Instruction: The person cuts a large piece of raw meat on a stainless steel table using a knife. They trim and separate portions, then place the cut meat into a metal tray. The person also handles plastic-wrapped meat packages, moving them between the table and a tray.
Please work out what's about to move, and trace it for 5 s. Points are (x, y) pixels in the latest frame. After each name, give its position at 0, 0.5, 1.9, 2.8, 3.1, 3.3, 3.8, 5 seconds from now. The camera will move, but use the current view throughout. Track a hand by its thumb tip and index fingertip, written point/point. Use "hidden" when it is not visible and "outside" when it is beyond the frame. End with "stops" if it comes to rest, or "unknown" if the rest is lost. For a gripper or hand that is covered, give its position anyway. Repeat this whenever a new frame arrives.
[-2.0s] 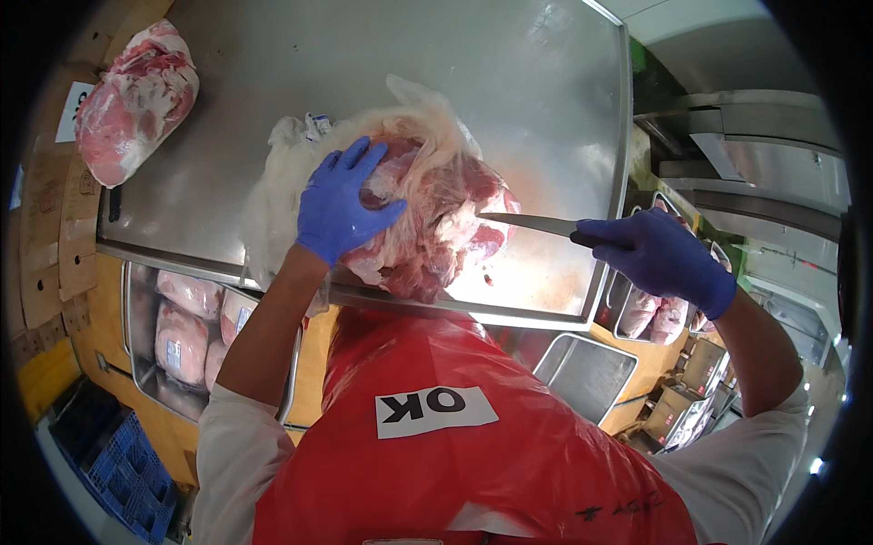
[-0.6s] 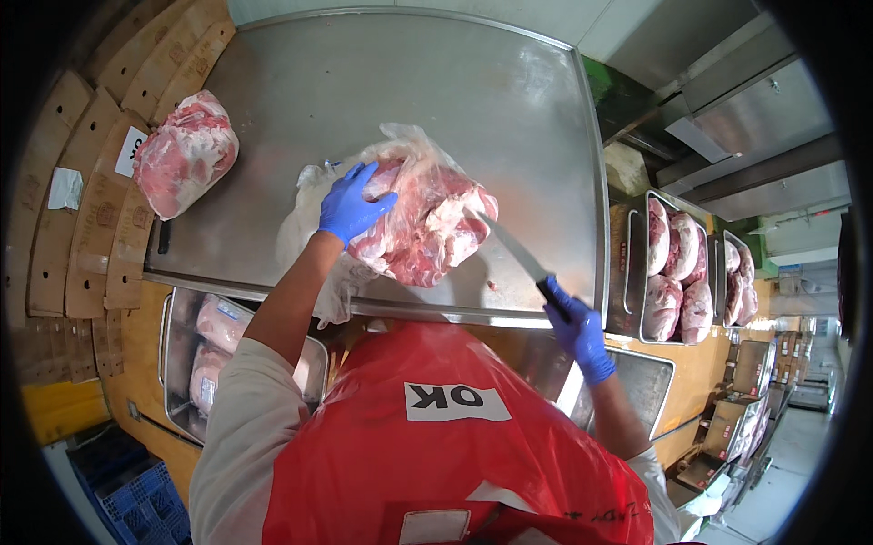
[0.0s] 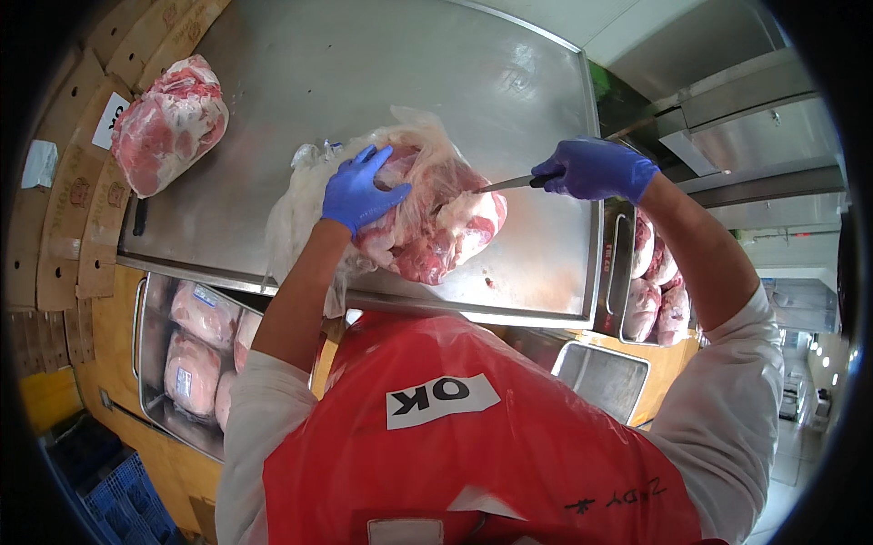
black-handled knife: (521, 181) (507, 245) (506, 268) (507, 252) (485, 236) (491, 227) (487, 215) (501, 246)
large piece of raw meat: (430, 211) (429, 211) (420, 213) (425, 213) (421, 211) (427, 214) (410, 221) (413, 223)
clear plastic wrap: (311, 211) (326, 179) (391, 184) (370, 208) (370, 208) (370, 208) (370, 166) (377, 168)
left hand: (405, 188)/(388, 147) (395, 195)/(378, 152) (450, 188)/(445, 177) (446, 231)/(456, 223) (447, 238)/(456, 226) (436, 207)/(437, 185) (426, 169)/(414, 151) (427, 162)/(413, 146)
right hand: (551, 187)/(540, 178) (517, 279)/(522, 251) (512, 309)/(520, 278) (518, 288)/(521, 261) (492, 270)/(495, 246) (503, 264)/(505, 239) (503, 245)/(500, 228) (517, 294)/(522, 260)

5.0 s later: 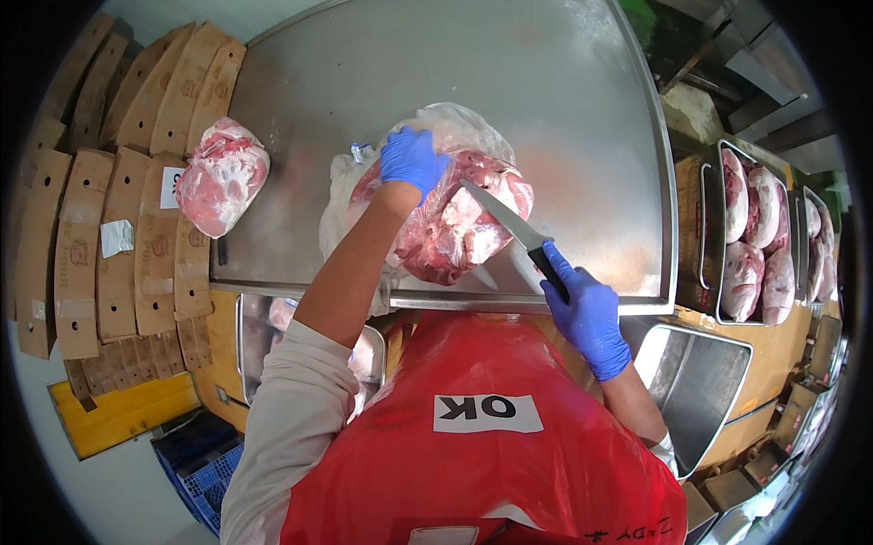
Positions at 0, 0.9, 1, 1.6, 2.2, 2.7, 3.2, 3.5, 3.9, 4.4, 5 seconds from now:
black-handled knife: (524, 233) (551, 233) (581, 234) (507, 255) (483, 224) (497, 236) (506, 246) (504, 242) (499, 229) (510, 230) (492, 225)
large piece of raw meat: (443, 218) (440, 211) (441, 214) (440, 211) (449, 209) (445, 213) (446, 213) (443, 203) (447, 200) (448, 204) (434, 190)
clear plastic wrap: (382, 177) (400, 189) (401, 194) (348, 222) (349, 230) (339, 217) (362, 246) (365, 247) (361, 243) (359, 250) (348, 223)
left hand: (443, 154)/(425, 140) (402, 149)/(386, 147) (390, 176)/(368, 167) (427, 223)/(418, 206) (379, 171)/(377, 164) (384, 172)/(380, 166) (370, 171)/(370, 167) (367, 166)/(368, 164) (376, 165)/(373, 161) (374, 171)/(371, 168) (414, 201)/(404, 194)
right hand: (549, 286)/(550, 246) (557, 279)/(573, 245) (582, 276)/(597, 247) (544, 302)/(540, 265) (536, 257)/(520, 231) (542, 280)/(513, 239) (535, 281)/(520, 258) (534, 282)/(521, 255) (537, 264)/(516, 236) (540, 262)/(525, 239) (520, 266)/(510, 237)

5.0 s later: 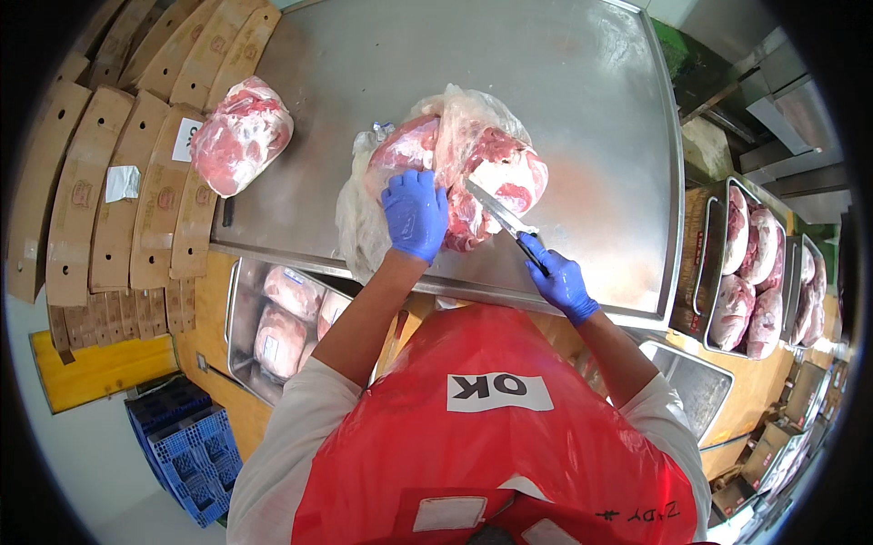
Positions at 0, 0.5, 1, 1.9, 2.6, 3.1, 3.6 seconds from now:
black-handled knife: (509, 222) (502, 229) (519, 242) (494, 225) (475, 246) (516, 230) (519, 224)
clear plastic wrap: (374, 198) (396, 174) (412, 173) (384, 228) (386, 216) (402, 187) (397, 163)
left hand: (440, 187)/(430, 179) (442, 185)/(436, 187) (430, 169)/(422, 176) (411, 144)/(409, 130) (386, 135)/(386, 129) (386, 156)/(385, 156) (381, 173)/(380, 172)
right hand: (530, 264)/(524, 235) (517, 275)/(514, 241) (549, 290)/(539, 256) (529, 261)/(513, 230) (501, 279)/(492, 254) (553, 272)/(535, 235) (549, 248)/(531, 218)

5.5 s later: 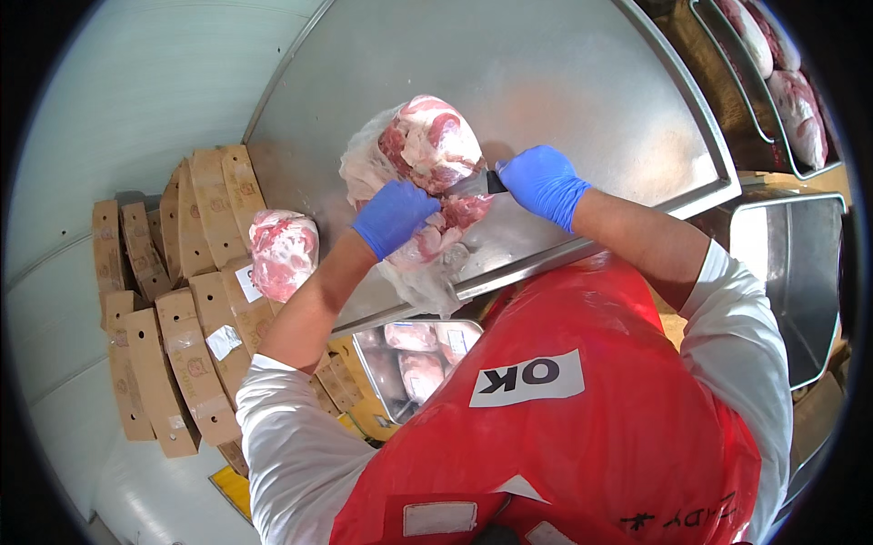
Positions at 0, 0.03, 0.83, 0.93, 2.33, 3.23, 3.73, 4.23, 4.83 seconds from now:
black-handled knife: (477, 184) (478, 185) (479, 185) (479, 184) (492, 185) (495, 178) (489, 168) (497, 169) (490, 152)
large piece of raw meat: (428, 181) (429, 181) (431, 186) (430, 185) (426, 187) (426, 200) stops
clear plastic wrap: (382, 191) (382, 191) (378, 188) (378, 187) (377, 212) (359, 211) (370, 221) (381, 232) (375, 241)
left hand: (426, 216)/(431, 211) (426, 219)/(432, 212) (422, 181)/(417, 187) (416, 174)/(415, 182) (367, 156)/(365, 154) (319, 160)/(315, 159) (374, 186)/(370, 186) (359, 177)/(365, 186) (358, 217)/(366, 211)
right hand: (512, 178)/(514, 178) (513, 179)/(514, 179) (511, 177)/(510, 177) (512, 177)/(510, 176) (533, 179)/(522, 173) (541, 173)/(527, 165) (535, 155)/(523, 151) (542, 159)/(522, 150) (531, 134)/(511, 133)

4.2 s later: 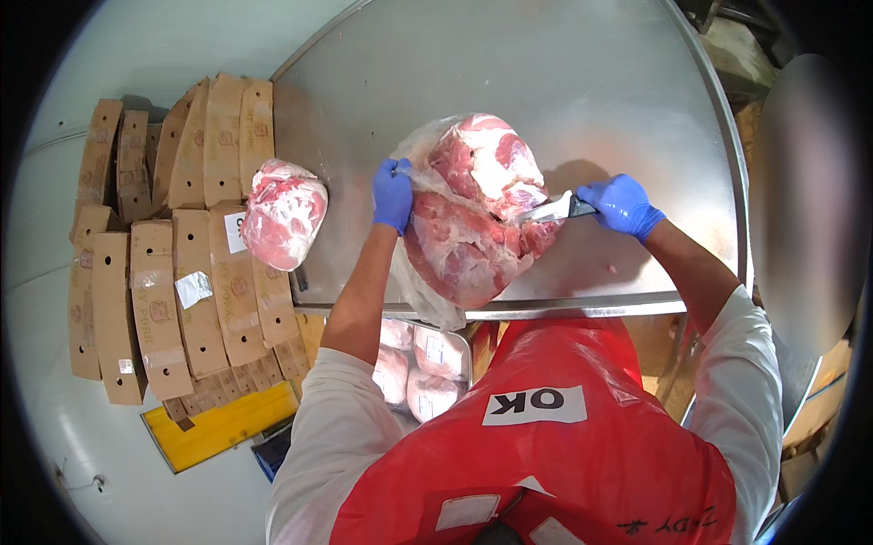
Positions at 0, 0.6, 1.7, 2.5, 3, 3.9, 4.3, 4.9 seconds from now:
black-handled knife: (559, 208) (558, 189) (637, 168) hidden hidden (612, 228) stops
large piece of raw meat: (476, 211) (476, 211) (476, 211) (477, 229) (479, 226) (487, 221) (480, 226) (486, 221)
clear plastic wrap: (409, 225) (404, 235) (413, 239) (429, 245) (419, 258) (422, 239) (421, 261) (425, 249)
left hand: (405, 160)/(407, 170) (396, 204)/(402, 198) (407, 218)/(416, 217) (397, 232)/(408, 223) (342, 255)/(355, 248) (423, 245)/(422, 246) (422, 255)/(413, 247) (422, 240)/(436, 244)
right hand: (595, 210)/(581, 195) (594, 183)/(576, 175) (667, 193)/(673, 187) (500, 201)/(515, 186) (516, 197)/(526, 192) (551, 198)/(560, 198) (536, 198)/(542, 199) (536, 182)/(537, 185)

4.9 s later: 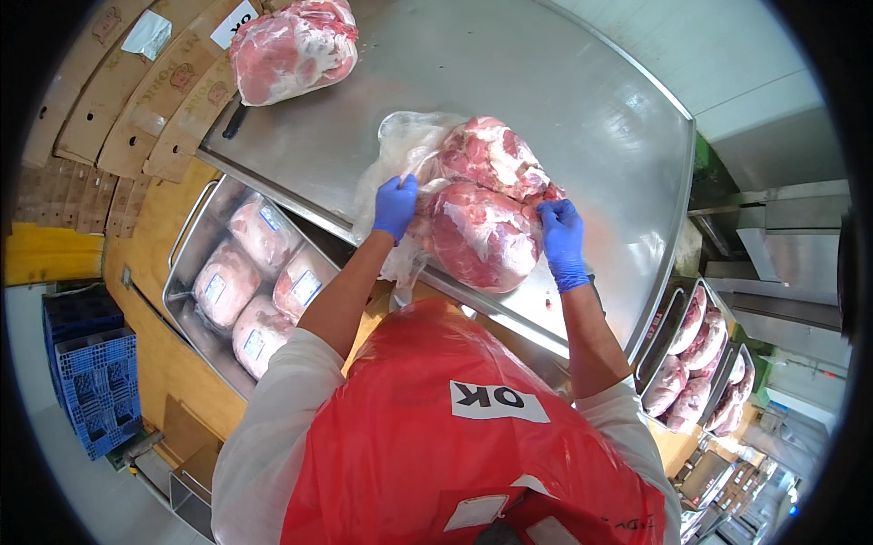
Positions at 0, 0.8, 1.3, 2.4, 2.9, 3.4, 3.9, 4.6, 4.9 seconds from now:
large piece of raw meat: (490, 203) (495, 201) (494, 205) (502, 211) (507, 214) (513, 222) stops
left hand: (412, 175)/(414, 188) (461, 172)/(444, 130) (471, 186)/(447, 156) (485, 192)/(469, 162) (498, 208)/(481, 168) (492, 219)/(487, 179) (556, 246)/(569, 241) (559, 243)/(563, 243) (572, 261)/(579, 262)
right hand: (544, 207)/(542, 210) (446, 215)/(465, 181) (448, 230)/(465, 195) (455, 215)/(468, 200) (457, 254)/(469, 253) (477, 273)/(485, 263) (478, 277)/(484, 269) stops

